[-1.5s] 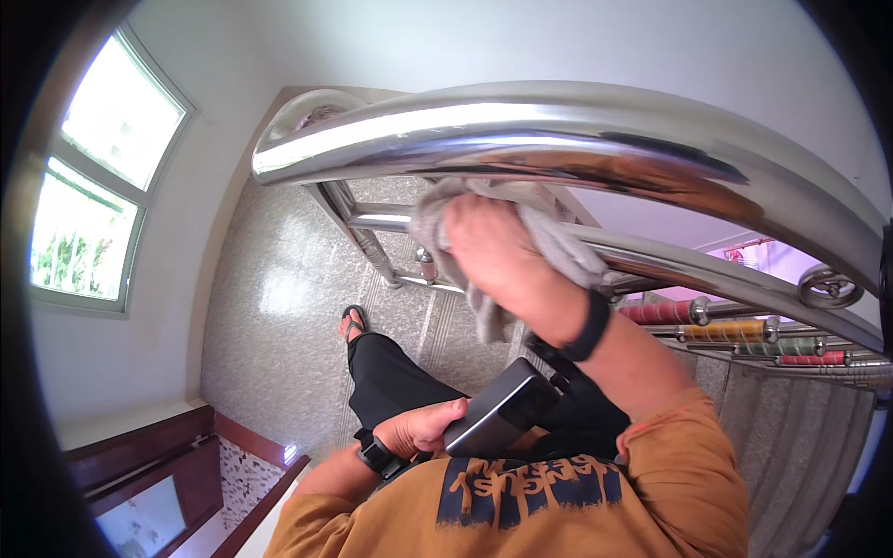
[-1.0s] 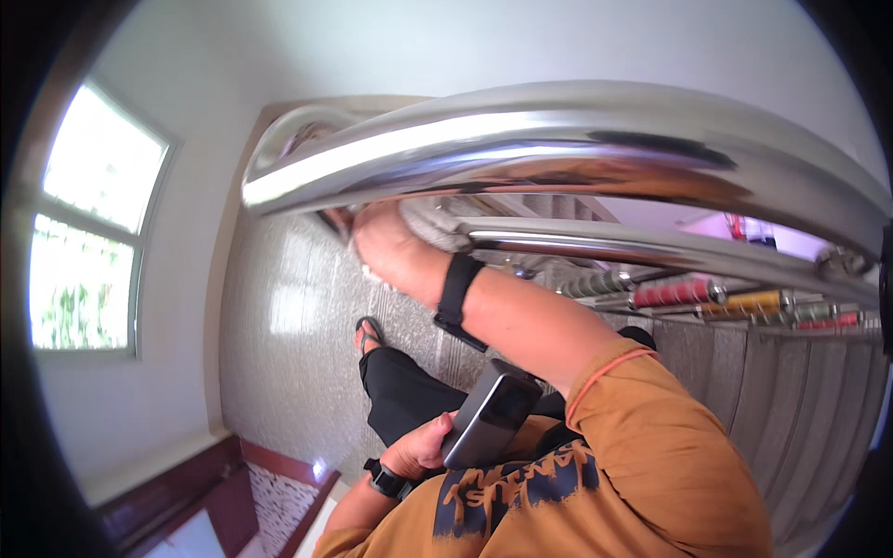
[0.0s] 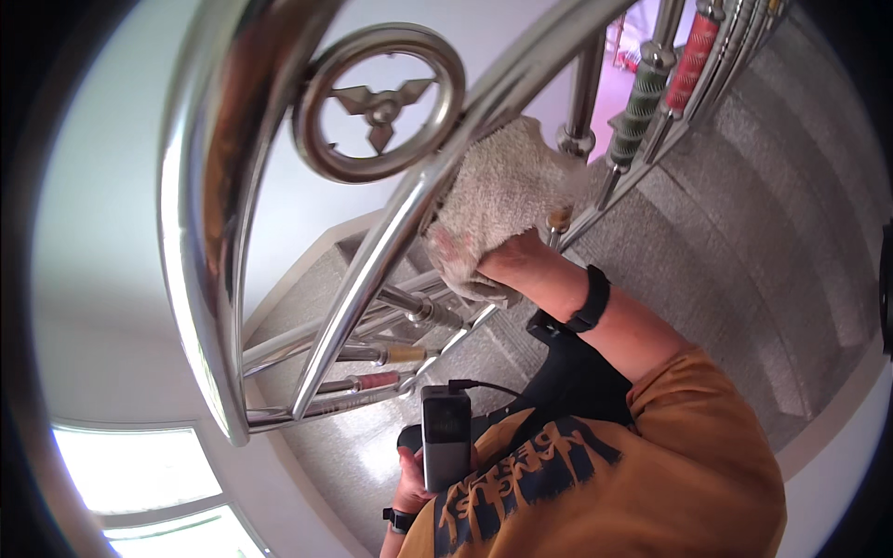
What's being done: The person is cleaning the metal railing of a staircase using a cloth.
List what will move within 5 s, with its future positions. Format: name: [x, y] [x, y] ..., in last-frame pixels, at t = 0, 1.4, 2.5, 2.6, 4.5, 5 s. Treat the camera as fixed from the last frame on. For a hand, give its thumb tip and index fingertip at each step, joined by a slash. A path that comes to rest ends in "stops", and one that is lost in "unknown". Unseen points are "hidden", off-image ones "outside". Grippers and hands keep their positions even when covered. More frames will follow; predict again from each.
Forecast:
light grey cloth: [500, 195] [496, 300] [500, 289] [502, 290] hidden hidden
grey power bank: [446, 438] [453, 449] [463, 440] [463, 441] [285, 504] [303, 509]
left hand: [391, 450]/[454, 422] [406, 462]/[467, 429] [406, 456]/[469, 425] [406, 457]/[470, 428] [251, 493]/[311, 510] [264, 505]/[318, 515]
right hand: [447, 226]/[444, 186] [496, 291]/[505, 278] [487, 284]/[500, 243] [487, 283]/[497, 246] [505, 252]/[510, 236] [487, 263]/[492, 248]

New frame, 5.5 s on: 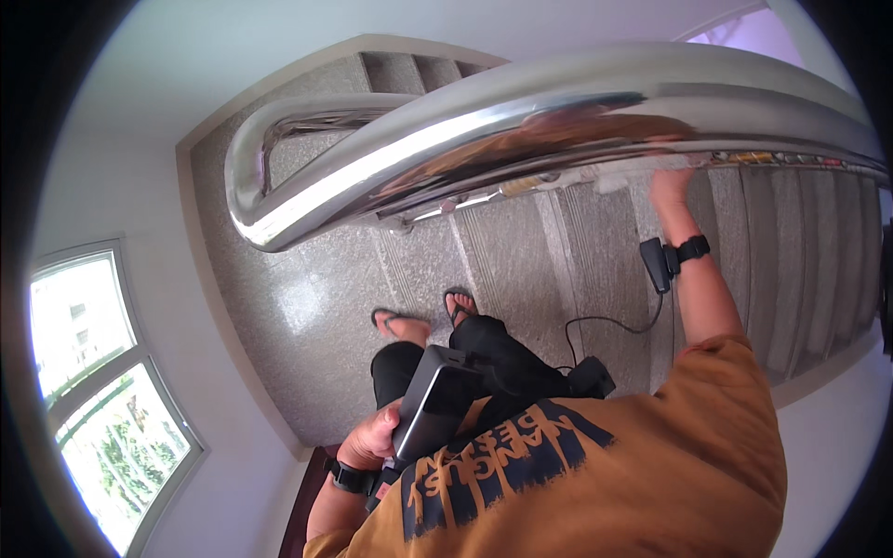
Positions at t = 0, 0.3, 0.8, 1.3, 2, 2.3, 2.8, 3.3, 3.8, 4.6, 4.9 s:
light grey cloth: [635, 172] [649, 159] [645, 137] [632, 125] [544, 166] [591, 204] [521, 173] [487, 195] [528, 210] [444, 200] [442, 203]
grey power bank: [435, 405] [414, 368] [400, 327] [413, 315] [408, 307] [432, 314] [439, 316] [436, 316] [438, 320] [427, 326] [419, 327]
left hand: [388, 403]/[444, 393] [366, 367]/[425, 362] [361, 325]/[409, 329] [378, 315]/[422, 307] [365, 300]/[389, 300] [402, 315]/[436, 309] [409, 316]/[438, 311] [406, 320]/[433, 310] [410, 325]/[437, 315] [399, 336]/[428, 323] [388, 339]/[417, 327]
right hand: [650, 136]/[663, 121] [680, 129]/[692, 118] [712, 108]/[717, 94] [681, 107]/[693, 95] [557, 157]/[560, 151] [552, 198]/[560, 177] [531, 145]/[552, 130] [486, 182]/[493, 171] [486, 211]/[490, 195] [433, 200]/[428, 180] [433, 202]/[427, 187]

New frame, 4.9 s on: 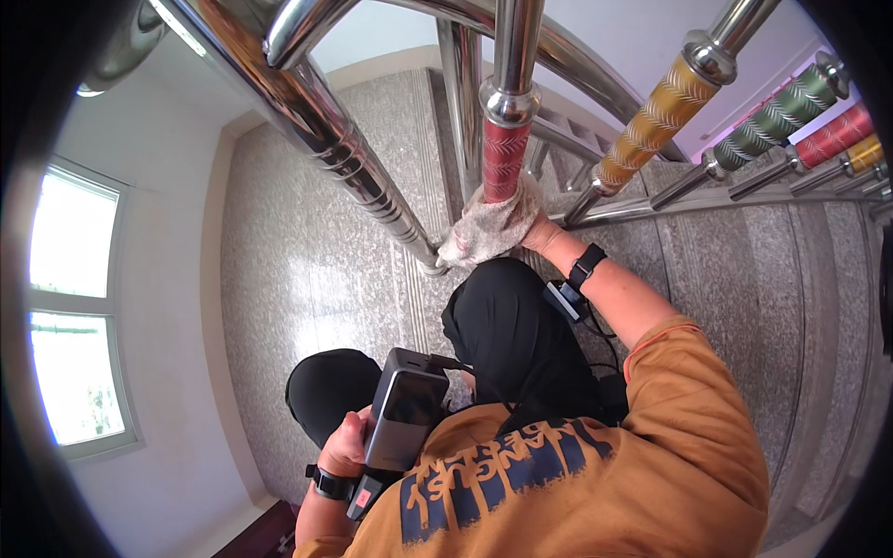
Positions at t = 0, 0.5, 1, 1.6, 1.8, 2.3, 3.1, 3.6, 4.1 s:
light grey cloth: [491, 226] [505, 238] [314, 167] [437, 269] [449, 266] [435, 268] [509, 236] [511, 233] [500, 231]
grey power bank: [405, 412] [403, 415] [406, 411] [406, 430] [405, 435] [405, 452] [407, 403] stops
left hand: [338, 414]/[408, 409] [340, 416]/[416, 411] [341, 419]/[414, 408] [350, 447]/[419, 422] [352, 453]/[420, 426] [356, 475]/[412, 443] [356, 413]/[416, 402] [362, 410]/[418, 400] [357, 404]/[417, 399]
right hand: [477, 221]/[471, 197] [493, 229]/[498, 213] [319, 147]/[293, 122] [445, 247]/[440, 237] [468, 241]/[463, 237] [446, 243]/[445, 242] [533, 235]/[529, 228] [530, 234]/[527, 226] [520, 231]/[521, 229]

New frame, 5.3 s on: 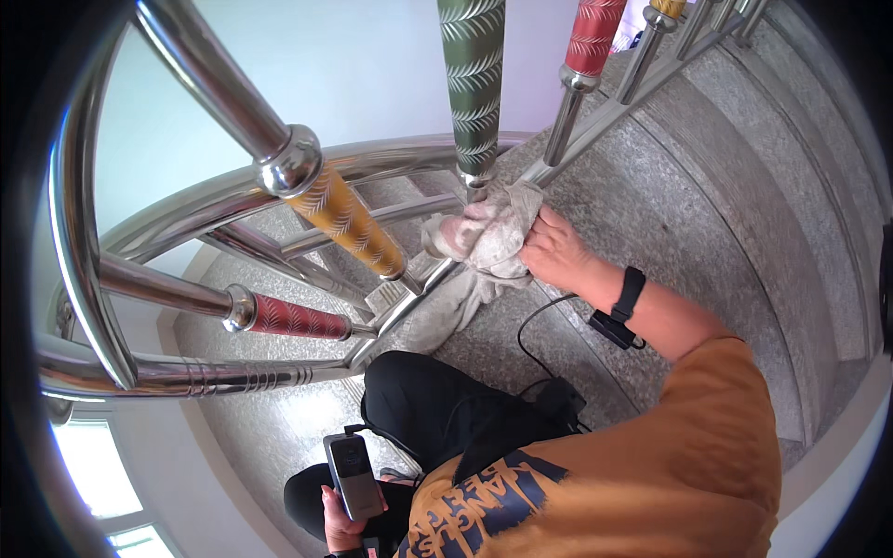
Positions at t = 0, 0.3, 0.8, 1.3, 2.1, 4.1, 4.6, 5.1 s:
light grey cloth: [484, 247] [506, 231] [547, 177] [614, 156] [643, 106] [469, 293] [419, 309] [416, 330]
grey power bank: [353, 476] [353, 468] [351, 459] [354, 446] [355, 444] [364, 476] [366, 495] [378, 512]
left hand: [313, 482]/[368, 471] [313, 475]/[368, 463] [318, 464]/[361, 464] [322, 457]/[359, 458] [330, 451]/[358, 453] [333, 492]/[377, 472] [339, 515]/[376, 485] [352, 537]/[386, 503]
right hand: [518, 243]/[508, 229] [539, 208]/[533, 192] [559, 161]/[562, 117] [685, 129]/[674, 105] [646, 64]/[637, 61] [436, 305]/[437, 292] [403, 316]/[404, 309] [405, 328]/[387, 330]

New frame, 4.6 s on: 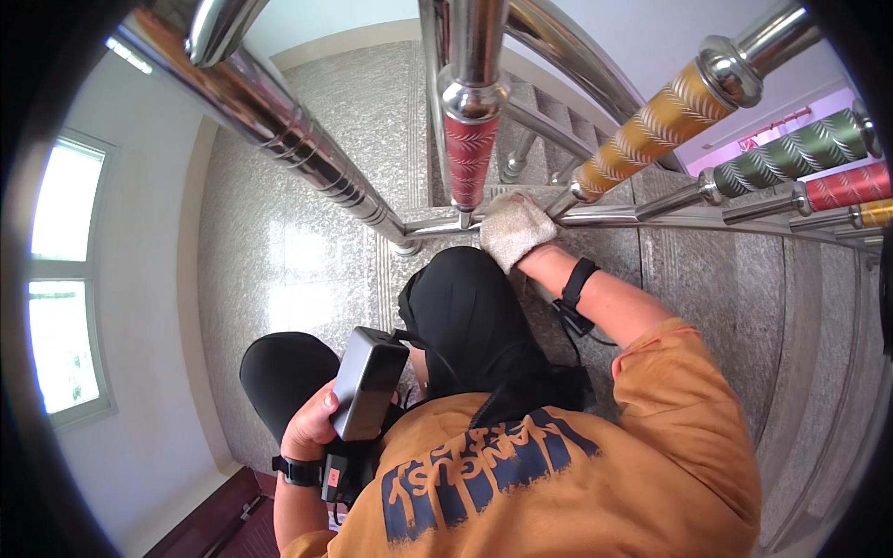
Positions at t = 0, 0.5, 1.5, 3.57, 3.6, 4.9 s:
light grey cloth: [515, 230] [489, 244] [423, 230] [773, 209] [763, 212] [791, 226]
grey power bank: [367, 384] [365, 407] [357, 424] [413, 353] [415, 350] hidden
left hand: [329, 394]/[377, 376] [326, 425]/[371, 397] [320, 442]/[367, 410] [367, 353]/[400, 370] [369, 354]/[402, 372] unknown
right hand: [497, 226]/[501, 220] [480, 236]/[463, 226] [393, 239]/[412, 233] [769, 171]/[775, 171] [761, 171]/[769, 172] [799, 196]/[807, 203]

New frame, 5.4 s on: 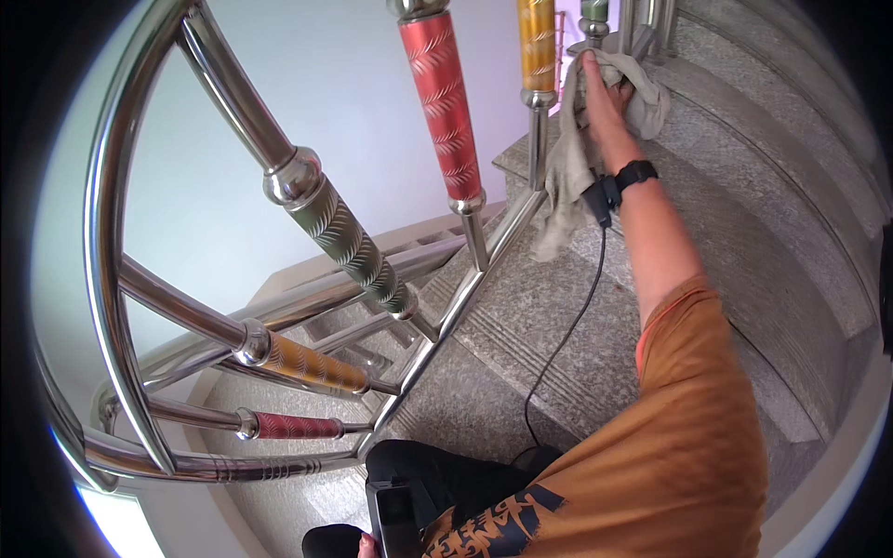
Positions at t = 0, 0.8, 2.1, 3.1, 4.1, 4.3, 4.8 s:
light grey cloth: [586, 119] [535, 225] [397, 424] [353, 454] [242, 421] [262, 415] [225, 472]
grey power bank: [395, 522] [404, 524] outside outside outside outside outside
left hand: [361, 534]/[388, 533] [371, 537]/[406, 527] outside outside outside outside outside/[380, 553]
right hand: [581, 57]/[616, 61] [511, 214]/[517, 209] [388, 443]/[394, 435] [348, 461]/[347, 459] [204, 396]/[204, 378] [202, 381]/[207, 373] [143, 449]/[131, 437]

